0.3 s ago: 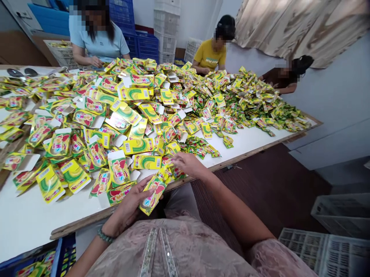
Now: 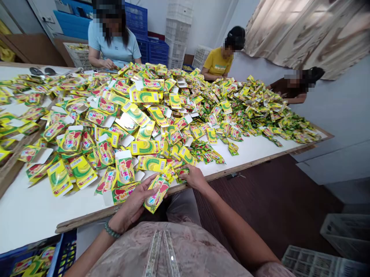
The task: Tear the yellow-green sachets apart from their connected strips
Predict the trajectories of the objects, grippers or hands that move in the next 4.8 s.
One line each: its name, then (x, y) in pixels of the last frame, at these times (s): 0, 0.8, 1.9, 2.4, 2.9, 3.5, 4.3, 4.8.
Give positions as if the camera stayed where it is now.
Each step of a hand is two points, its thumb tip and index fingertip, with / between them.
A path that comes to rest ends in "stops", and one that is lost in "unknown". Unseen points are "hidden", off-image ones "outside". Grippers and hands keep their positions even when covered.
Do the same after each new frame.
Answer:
yellow-green snack carton: (157, 194) (156, 193) (148, 196) (132, 204) hidden hidden hidden hidden
yellow-green snack carton: hidden hidden hidden hidden hidden (170, 172) (164, 177) (159, 183)
yellow-green sachet: (182, 173) (168, 176) hidden hidden hidden hidden hidden hidden
left hand: (161, 189)/(159, 174) (161, 188)/(163, 176) (151, 190)/(152, 178) (137, 200)/(142, 192) (99, 162)/(96, 154) (169, 177)/(168, 170) (165, 175)/(165, 171) (160, 178)/(160, 173)
right hand: (182, 175)/(185, 170) (166, 178)/(164, 173) (158, 183)/(157, 184) (143, 186)/(145, 171) (185, 165)/(186, 156) (195, 167)/(192, 159) (203, 153)/(199, 149) (198, 160)/(199, 162)

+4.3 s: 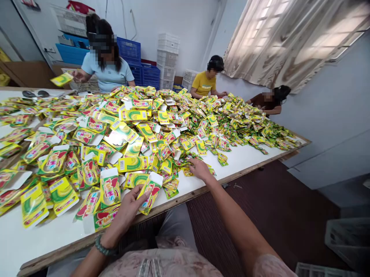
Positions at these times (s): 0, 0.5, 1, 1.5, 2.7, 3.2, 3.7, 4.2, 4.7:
yellow-green snack carton: (149, 194) (145, 201) (146, 202) (146, 209) (140, 219) (140, 220) (133, 210) (139, 220) (138, 219)
yellow-green sachet strip: (187, 170) (183, 174) (182, 175) (163, 190) (156, 195) (155, 199) (149, 201) (154, 198) (152, 195)
left hand: (150, 192)/(151, 187) (145, 196)/(146, 190) (148, 197)/(151, 190) (148, 203)/(153, 194) (147, 213)/(151, 196) (145, 215)/(150, 196) (140, 211)/(143, 193) (143, 216)/(148, 197) (143, 210)/(149, 197)
right hand: (190, 165)/(187, 161) (185, 173)/(187, 175) (181, 173)/(184, 174) (160, 189)/(163, 186) (153, 204)/(156, 199) (150, 202)/(152, 203) (149, 208)/(147, 200) (148, 206)/(147, 201) (149, 203)/(146, 202)

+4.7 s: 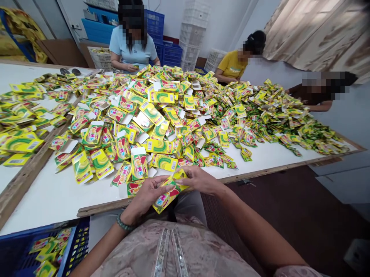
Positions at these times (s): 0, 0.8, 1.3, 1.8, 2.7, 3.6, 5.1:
yellow-green snack carton: (164, 162) (164, 162) (164, 162) (164, 162) (182, 173) (177, 169) (169, 184)
yellow-green sachet: hidden hidden hidden hidden hidden (191, 168) (184, 170)
right hand: (178, 182)/(174, 181) (170, 185)/(167, 160) (171, 170)/(170, 157) (189, 165)/(193, 159) (189, 186)/(183, 179) (193, 170)/(189, 166) (196, 160)/(201, 161)

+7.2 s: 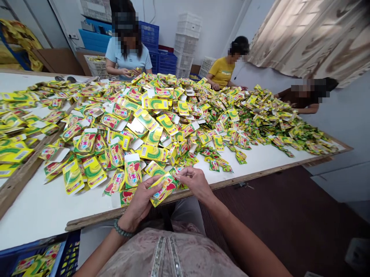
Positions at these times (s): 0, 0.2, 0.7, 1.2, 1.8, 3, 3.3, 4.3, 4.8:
yellow-green snack carton: (163, 189) (161, 191) (137, 192) hidden hidden hidden hidden hidden hidden
yellow-green snack carton: hidden hidden hidden (178, 178) (155, 163) (156, 190) (157, 191) (160, 192) (158, 198)
yellow-green sachet: hidden hidden hidden hidden (186, 183) (176, 173) (178, 174) (177, 179) (172, 178)
left hand: (164, 184)/(165, 176) (162, 184)/(164, 176) (138, 186)/(135, 176) (122, 167)/(120, 161) (164, 170)/(160, 163) (155, 185)/(155, 180) (155, 185)/(155, 181) (160, 187)/(161, 178) (162, 196)/(166, 189)
right hand: (174, 176)/(177, 178) (172, 182)/(169, 183) (157, 196)/(160, 171) (178, 179)/(183, 167) (184, 172)/(184, 173) (176, 173)/(177, 170) (177, 176)/(177, 170) (173, 179)/(175, 175) (169, 178)/(169, 172)

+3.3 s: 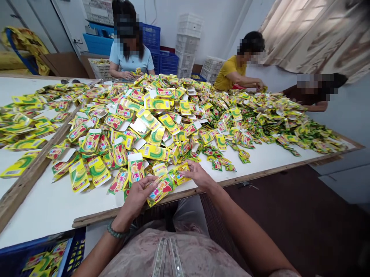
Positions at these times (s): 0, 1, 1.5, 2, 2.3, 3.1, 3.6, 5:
yellow-green snack carton: (161, 190) (163, 191) (161, 197) (163, 194) (157, 198) hidden hidden hidden
yellow-green snack carton: (160, 170) (160, 170) (160, 170) (160, 170) (160, 170) (160, 170) (160, 170) (161, 179)
yellow-green sachet strip: hidden hidden hidden hidden hidden (192, 166) (187, 176) (175, 178)
left hand: (158, 184)/(159, 179) (163, 186)/(165, 177) (166, 194)/(169, 188) (169, 189)/(169, 181) (163, 185)/(164, 180) unknown
right hand: (180, 175)/(181, 169) (177, 178)/(179, 175) (172, 177)/(172, 171) (173, 176)/(173, 176) (164, 188)/(163, 167) (190, 167)/(195, 164) (188, 182)/(190, 169) (173, 179)/(173, 176)

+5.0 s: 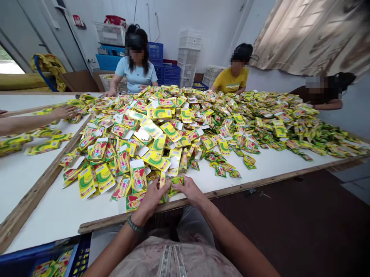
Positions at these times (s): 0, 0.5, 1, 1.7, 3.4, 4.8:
yellow-green snack carton: (162, 185) (167, 183) (168, 192) (164, 197) hidden hidden
yellow-green sachet strip: (176, 184) (184, 159) (178, 173) (175, 180) hidden hidden
left hand: (171, 182)/(170, 177) (173, 186)/(172, 181) (174, 193)/(174, 182) (171, 197)/(172, 192) (188, 188)/(177, 180) (186, 189)/(182, 177)
right hand: (175, 185)/(175, 182) (181, 159)/(181, 155) (176, 174)/(174, 172) (174, 183)/(174, 175) (210, 179)/(214, 177) (227, 161)/(229, 164)

